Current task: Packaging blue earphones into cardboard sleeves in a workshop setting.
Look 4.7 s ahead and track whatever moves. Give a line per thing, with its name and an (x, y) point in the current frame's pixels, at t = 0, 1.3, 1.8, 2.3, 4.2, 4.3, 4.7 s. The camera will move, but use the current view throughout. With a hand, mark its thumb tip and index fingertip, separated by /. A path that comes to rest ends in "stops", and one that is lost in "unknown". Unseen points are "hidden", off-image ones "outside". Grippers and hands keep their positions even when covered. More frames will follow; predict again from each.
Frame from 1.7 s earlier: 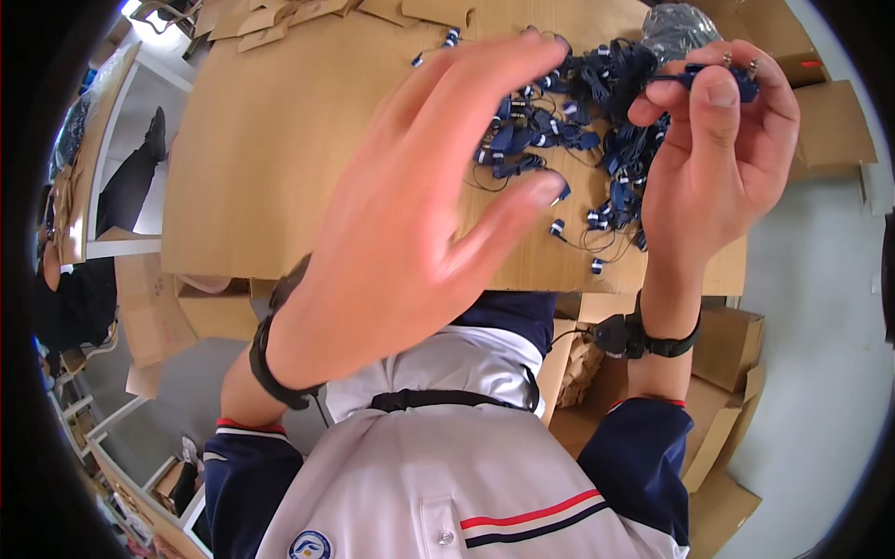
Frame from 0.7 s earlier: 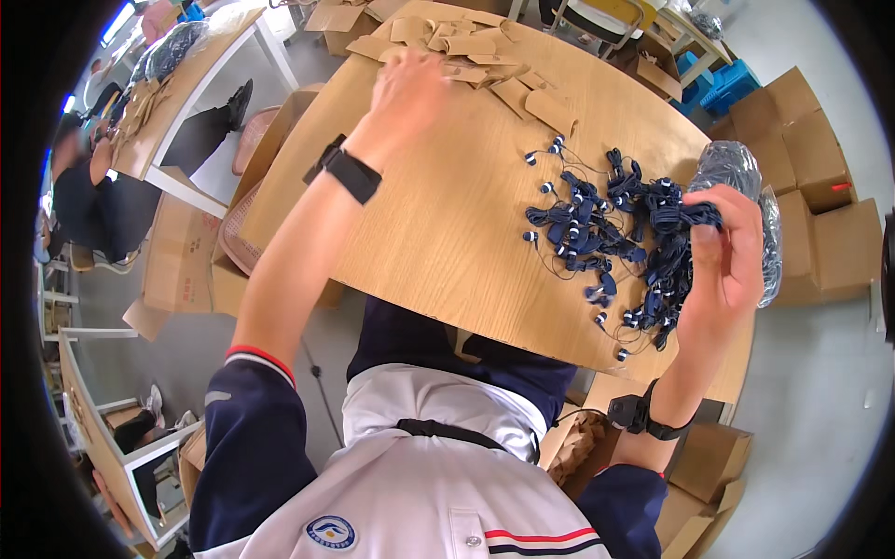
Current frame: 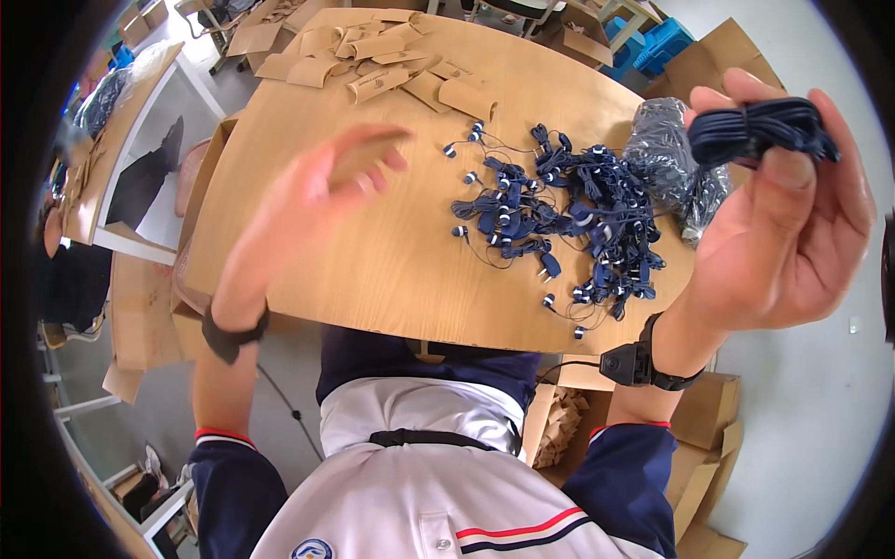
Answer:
coiled blue earphones: (759, 133) (472, 282) hidden hidden hidden hidden hidden
brown cardboard sleeve: (361, 158) (470, 289) (462, 260) (525, 229) (561, 269) (560, 266) (533, 330)
left hand: (379, 183)/(388, 149) (487, 307)/(489, 303) (475, 285)/(494, 266) (506, 273)/(506, 205) (521, 328)/(535, 278) (520, 320)/(531, 286) (506, 329)/(553, 265)
right hand: (791, 138)/(801, 80) (471, 298)/(468, 271) (528, 286)/(535, 255) (532, 310)/(529, 276) (515, 291)/(521, 232) (516, 290)/(523, 231) (567, 296)/(560, 253)

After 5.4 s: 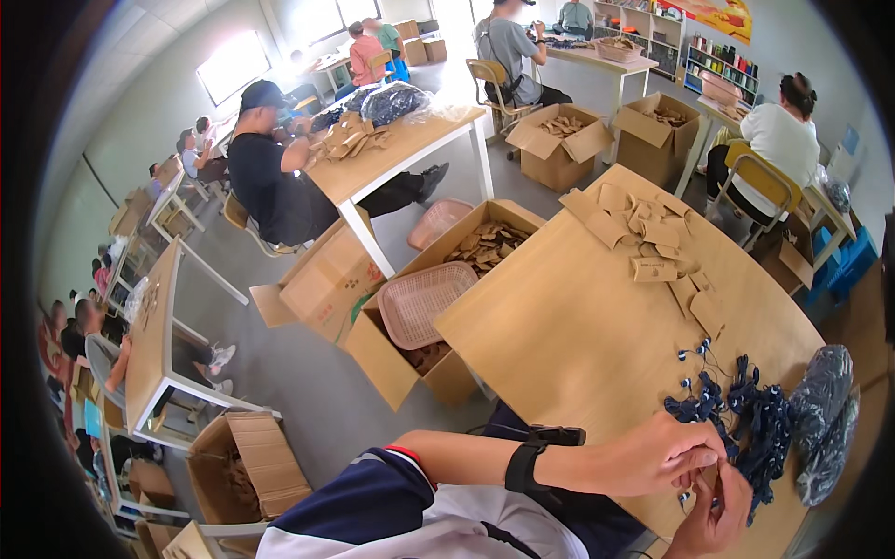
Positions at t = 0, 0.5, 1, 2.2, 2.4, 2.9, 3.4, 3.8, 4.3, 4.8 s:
brown cardboard sleeve: (706, 472) (676, 471) (621, 550) hidden hidden hidden hidden hidden hidden hidden
coiled blue earphones: hidden hidden hidden hidden hidden (713, 479) (760, 438) (744, 455) (731, 452) (778, 450)
brown cardboard sleeve: (603, 226) (603, 226) hidden (586, 210) (595, 227) (593, 255) (622, 293) stops
left hand: (708, 461)/(717, 457) (677, 465)/(688, 459) (647, 538)/(659, 542) (591, 202)/(582, 185) (599, 228)/(591, 212) (601, 231)/(596, 207) (728, 464)/(746, 436) (724, 473)/(703, 480) (704, 463)/(710, 446) (629, 301)/(620, 280)
right hand: (710, 478)/(725, 465) (679, 485)/(702, 463) outside/(593, 527) outside (722, 511)/(729, 503) (709, 471)/(721, 466) (744, 504)/(794, 444) (760, 486)/(789, 458) (734, 456)/(746, 444) (781, 449)/(801, 430)

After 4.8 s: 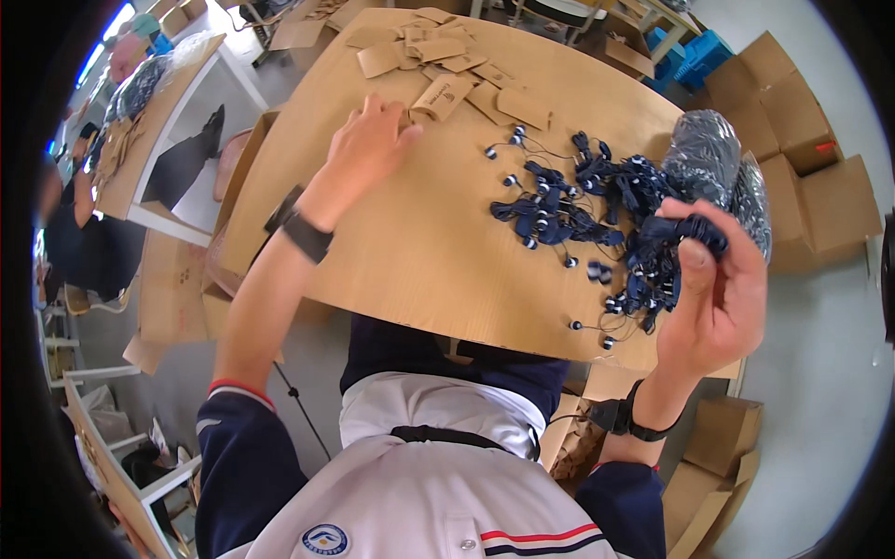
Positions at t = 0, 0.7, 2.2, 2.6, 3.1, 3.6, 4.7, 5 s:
coiled blue earphones: (682, 235) (801, 201) hidden hidden hidden hidden hidden hidden
brown cardboard sleeve: (396, 123) (428, 257) (498, 328) (495, 323) (587, 241) (537, 234) (567, 348) (595, 292)
left hand: (410, 130)/(394, 114) (454, 266)/(464, 232) (538, 353)/(550, 347) (521, 340)/(534, 331) (558, 267)/(582, 217) (531, 304)/(558, 286) (557, 332)/(562, 268) (550, 331)/(573, 287)
right hand: (688, 233)/(708, 202) (841, 209)/(837, 139) (526, 334)/(525, 309) (531, 328)/(528, 303) (567, 310)/(575, 280) (587, 332)/(586, 270) (521, 338)/(536, 296) (544, 317)/(536, 267)

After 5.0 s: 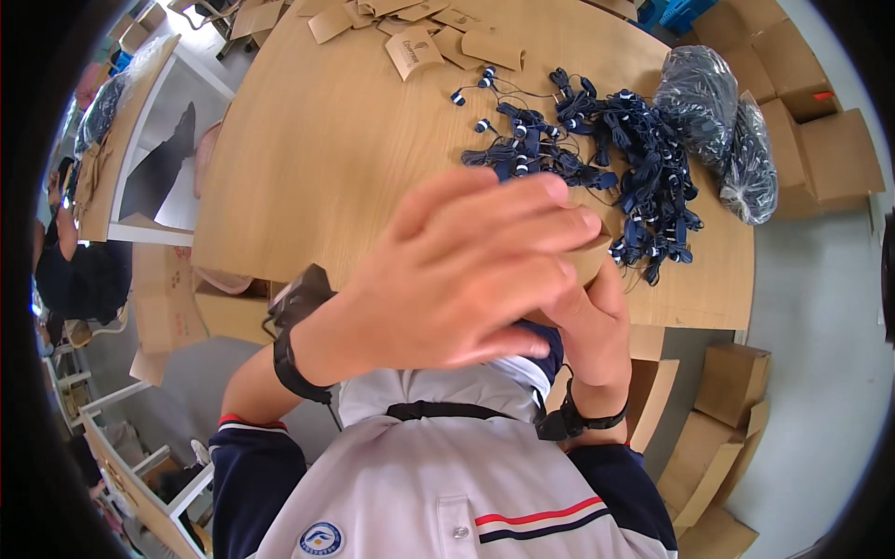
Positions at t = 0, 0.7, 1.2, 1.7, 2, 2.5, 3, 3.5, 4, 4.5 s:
brown cardboard sleeve: (587, 249) (535, 296) (567, 234) (540, 267) (567, 353) (589, 328) (729, 361) hidden hidden hidden
coiled blue earphones: hidden hidden hidden hidden hidden hidden hidden hidden (631, 191) (689, 134)
brown cardboard sleeve: (414, 52) (414, 52) (414, 52) (414, 52) (414, 52) (414, 52) (414, 52) (397, 110) (379, 195) (379, 187)
left hand: (538, 296)/(558, 244) (502, 313)/(555, 226) (558, 216)/(570, 217) (526, 254)/(547, 249) (546, 312)/(561, 319) (554, 363)/(590, 312) (559, 178)/(585, 97) (413, 92)/(417, 66) (386, 216)/(396, 157) (671, 151)/(663, 142)
right hand: (528, 281)/(515, 221) (572, 249)/(554, 241) (586, 250)/(591, 214) (549, 266)/(563, 231) (521, 369)/(531, 326) (609, 397)/(535, 336) (741, 361)/(747, 356) (703, 303)/(710, 290) (627, 195)/(629, 183) (750, 131)/(736, 111)

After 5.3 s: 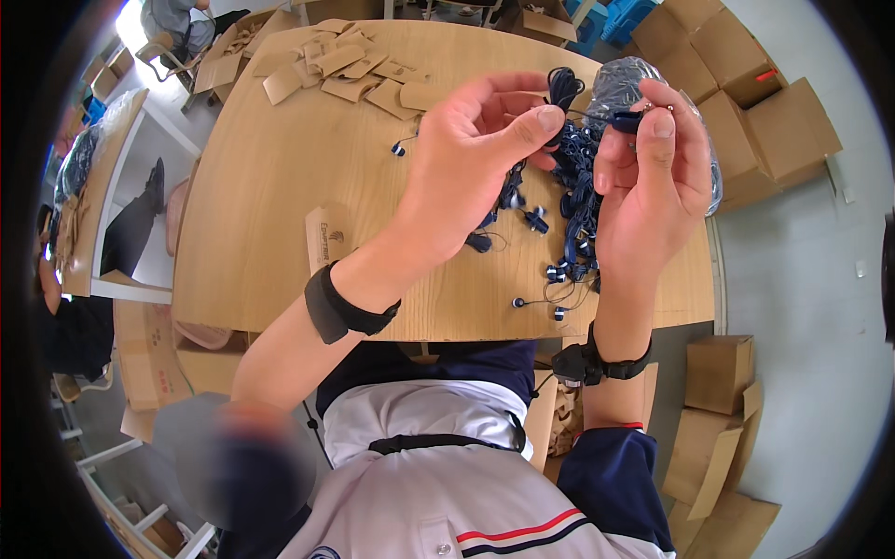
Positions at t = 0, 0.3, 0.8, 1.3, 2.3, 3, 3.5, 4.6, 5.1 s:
coiled blue earphones: (562, 101) (574, 118) (625, 142) (725, 125) (469, 324) hidden hidden hidden hidden
brown cardboard sleeve: (329, 238) (329, 238) (312, 263) (411, 287) (426, 325) (416, 332) (435, 315) (391, 208) (474, 258)
left hand: (554, 114)/(549, 92) (544, 140)/(521, 97) (327, 292)/(315, 251) (446, 300)/(462, 253) (506, 347)/(511, 286) (474, 338)/(473, 328) (472, 317)/(471, 305) (421, 290)/(413, 262) (422, 309)/(435, 285)
right hand: (653, 113)/(642, 83) (563, 131)/(569, 107) (604, 138)/(617, 104) (770, 129)/(768, 84) (493, 321)/(488, 301) (467, 328)/(463, 316) (475, 312)/(475, 300) (436, 303)/(441, 281) (491, 238)/(430, 239)

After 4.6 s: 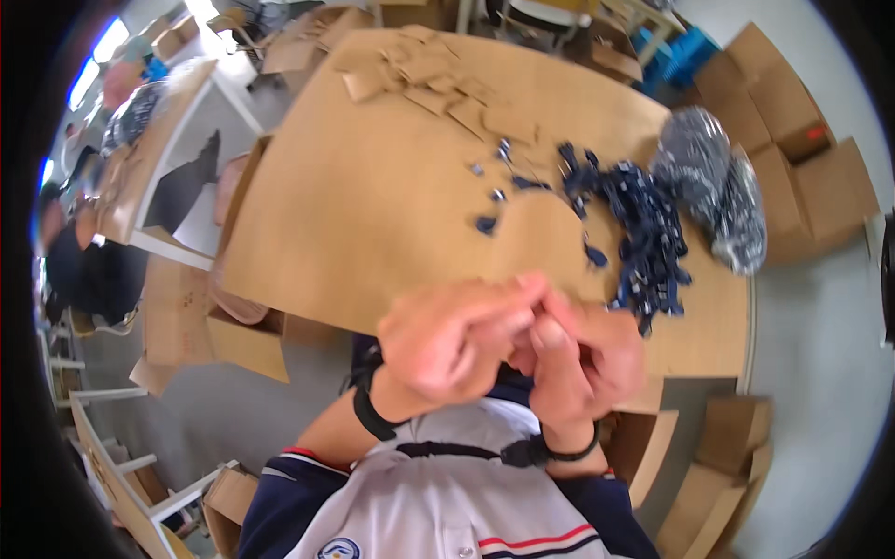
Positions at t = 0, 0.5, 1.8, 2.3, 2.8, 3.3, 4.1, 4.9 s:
brown cardboard sleeve: (538, 240) (579, 294) (572, 327) (606, 288) (572, 301) (574, 249) (530, 415) (716, 376)
left hand: (520, 312)/(523, 287) (508, 329)/(531, 310) (558, 339)/(568, 258) (574, 337)/(592, 317) (576, 301)/(596, 260) (578, 283)/(588, 262) (553, 388)/(560, 388) (554, 254)/(584, 147)
right hand: (528, 326)/(541, 308) (589, 280)/(533, 268) (522, 353)/(529, 313) (594, 321)/(602, 278) (598, 311)/(599, 310) (585, 290)/(595, 283) (515, 445)/(492, 392) (715, 377)/(728, 355)

